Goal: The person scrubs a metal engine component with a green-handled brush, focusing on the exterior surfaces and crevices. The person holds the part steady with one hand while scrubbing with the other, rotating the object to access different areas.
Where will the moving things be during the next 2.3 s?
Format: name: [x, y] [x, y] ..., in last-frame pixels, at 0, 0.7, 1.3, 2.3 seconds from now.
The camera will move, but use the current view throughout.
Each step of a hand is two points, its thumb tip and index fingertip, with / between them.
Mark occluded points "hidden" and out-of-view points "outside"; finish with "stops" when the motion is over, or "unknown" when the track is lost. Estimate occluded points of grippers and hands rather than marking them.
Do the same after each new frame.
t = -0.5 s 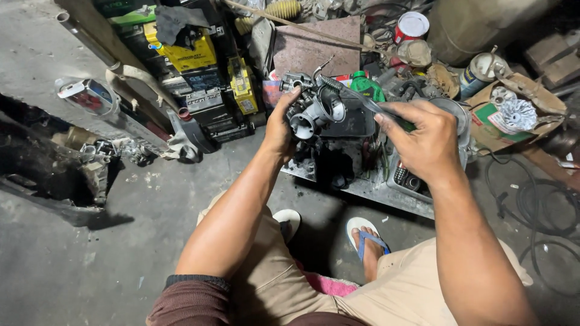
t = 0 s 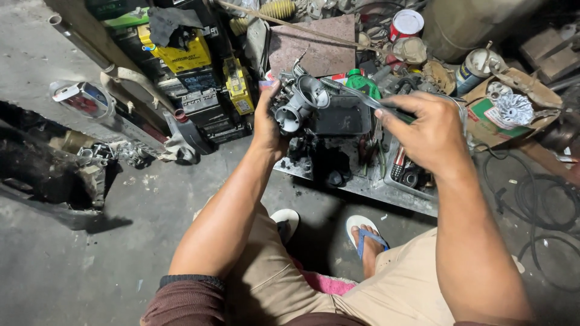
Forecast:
green-handled brush: [365, 99] [352, 111] [357, 111] [336, 107]
left hand: [275, 81]/[291, 85] [276, 87]/[291, 91] [266, 90]/[288, 84] [261, 77]/[286, 87]
right hand: [385, 113]/[383, 104] [371, 128]/[370, 118] [369, 122]/[371, 117] [347, 113]/[352, 115]

